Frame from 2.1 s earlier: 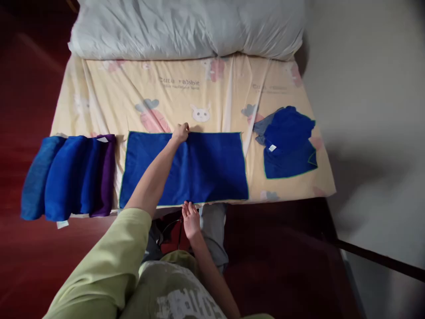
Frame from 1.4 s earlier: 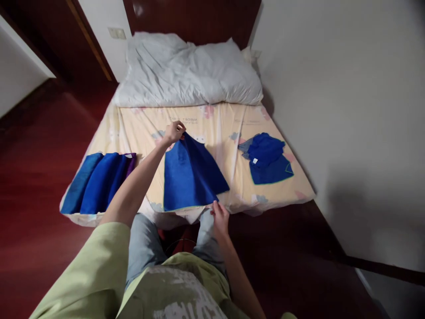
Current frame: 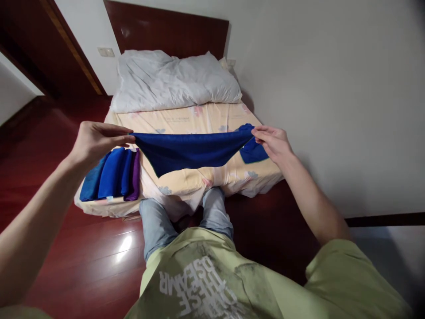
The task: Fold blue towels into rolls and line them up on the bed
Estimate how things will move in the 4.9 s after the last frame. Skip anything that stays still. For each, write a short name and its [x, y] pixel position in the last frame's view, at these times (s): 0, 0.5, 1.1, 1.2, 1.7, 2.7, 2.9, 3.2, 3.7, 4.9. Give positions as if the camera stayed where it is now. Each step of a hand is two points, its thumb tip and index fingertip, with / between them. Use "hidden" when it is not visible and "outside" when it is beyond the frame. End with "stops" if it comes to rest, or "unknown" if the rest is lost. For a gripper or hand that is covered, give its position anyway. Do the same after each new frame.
blue towel with green trim: [191, 151] [190, 172] [181, 150] [180, 164] stops
left hand: [136, 139]/[132, 132] [148, 153]/[144, 149] [150, 168]/[149, 167] [156, 182]/[155, 180] [156, 186]/[154, 185] [173, 174]/[170, 166] [170, 174]/[166, 167] [169, 175]/[166, 167] [169, 175]/[166, 166] [169, 157]/[164, 151]
right hand: [250, 131]/[254, 130] [229, 141]/[234, 140] [216, 157]/[219, 156] [210, 170]/[214, 170] [213, 177]/[213, 176] [194, 170]/[194, 162] [196, 170]/[198, 163] [197, 170]/[199, 163] [194, 156]/[198, 150] [195, 156]/[199, 149]

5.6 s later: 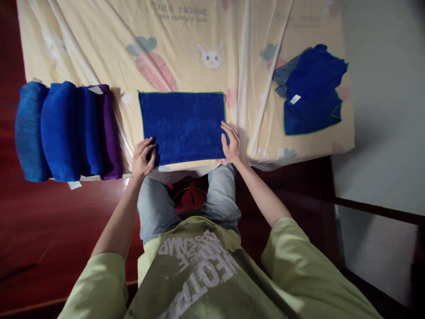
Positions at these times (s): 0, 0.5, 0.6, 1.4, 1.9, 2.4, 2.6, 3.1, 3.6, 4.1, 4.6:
left hand: [156, 153]/[157, 146] [156, 168]/[157, 161] [155, 167]/[157, 160] [151, 160]/[154, 155] [152, 155]/[152, 153] [145, 151]/[145, 156] [144, 150]/[144, 157] [146, 151]/[145, 154] [146, 153]/[145, 156] stops
right hand: [222, 134]/[219, 123] [229, 157]/[225, 150] [229, 156]/[224, 149] [230, 152]/[222, 148] [232, 149]/[225, 144] [231, 143]/[230, 147] stops

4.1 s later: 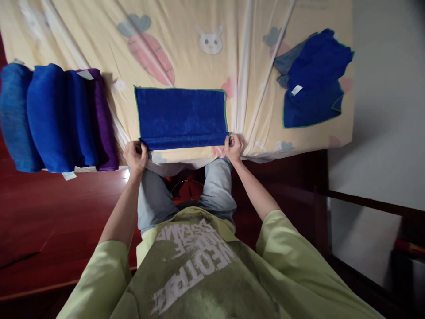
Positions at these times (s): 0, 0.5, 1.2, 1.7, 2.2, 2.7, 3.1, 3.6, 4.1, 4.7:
blue towel with green trim: [182, 118] [182, 118] [182, 119] [182, 120] [182, 121] [182, 121] [182, 120] [181, 117] [183, 127] [183, 130]
left hand: [142, 144]/[142, 147] [143, 145]/[142, 148] [146, 148]/[148, 142] [144, 146]/[148, 140] [146, 152]/[147, 140] [142, 146]/[144, 139] [140, 144]/[141, 138] [139, 142]/[139, 142] [138, 140]/[138, 143] [138, 141]/[138, 146]
right hand: [227, 136]/[227, 139] [227, 136]/[227, 139] [227, 138]/[222, 136] [226, 139]/[220, 134] [225, 148]/[221, 133] [230, 143]/[221, 133] [231, 142]/[223, 133] [229, 135]/[226, 136] stops

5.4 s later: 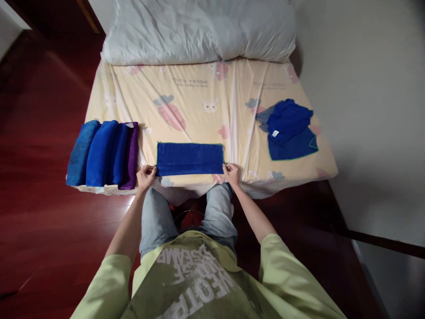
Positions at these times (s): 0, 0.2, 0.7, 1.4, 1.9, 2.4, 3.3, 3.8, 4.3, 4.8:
left hand: [156, 168]/[154, 170] [156, 168]/[154, 171] [156, 169]/[155, 169] [157, 170]/[161, 168] [163, 176]/[162, 168] [158, 173]/[161, 168] [157, 166]/[154, 172] stops
right hand: [223, 164]/[227, 171] [224, 164]/[228, 171] [223, 165]/[227, 169] [224, 166]/[219, 166] [224, 176]/[220, 166] [224, 172]/[220, 165] [224, 165]/[226, 170] [224, 165]/[224, 165] stops

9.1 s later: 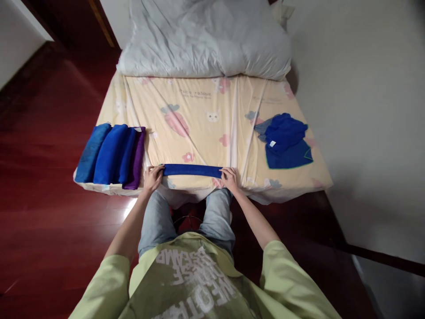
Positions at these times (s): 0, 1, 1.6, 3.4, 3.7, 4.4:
blue towel with green trim: [192, 170] [179, 179] [144, 161] stops
blue towel with white tag: [286, 131] [286, 131] [286, 131] [286, 131] [283, 130] [245, 151]
left hand: [163, 172]/[165, 169] [157, 204]/[162, 202] [146, 196]/[152, 192] unknown
right hand: [223, 173]/[218, 171] [209, 157]/[203, 156] [150, 130]/[147, 131] [277, 142]/[279, 136] [274, 142]/[276, 142] [228, 183]/[226, 182]

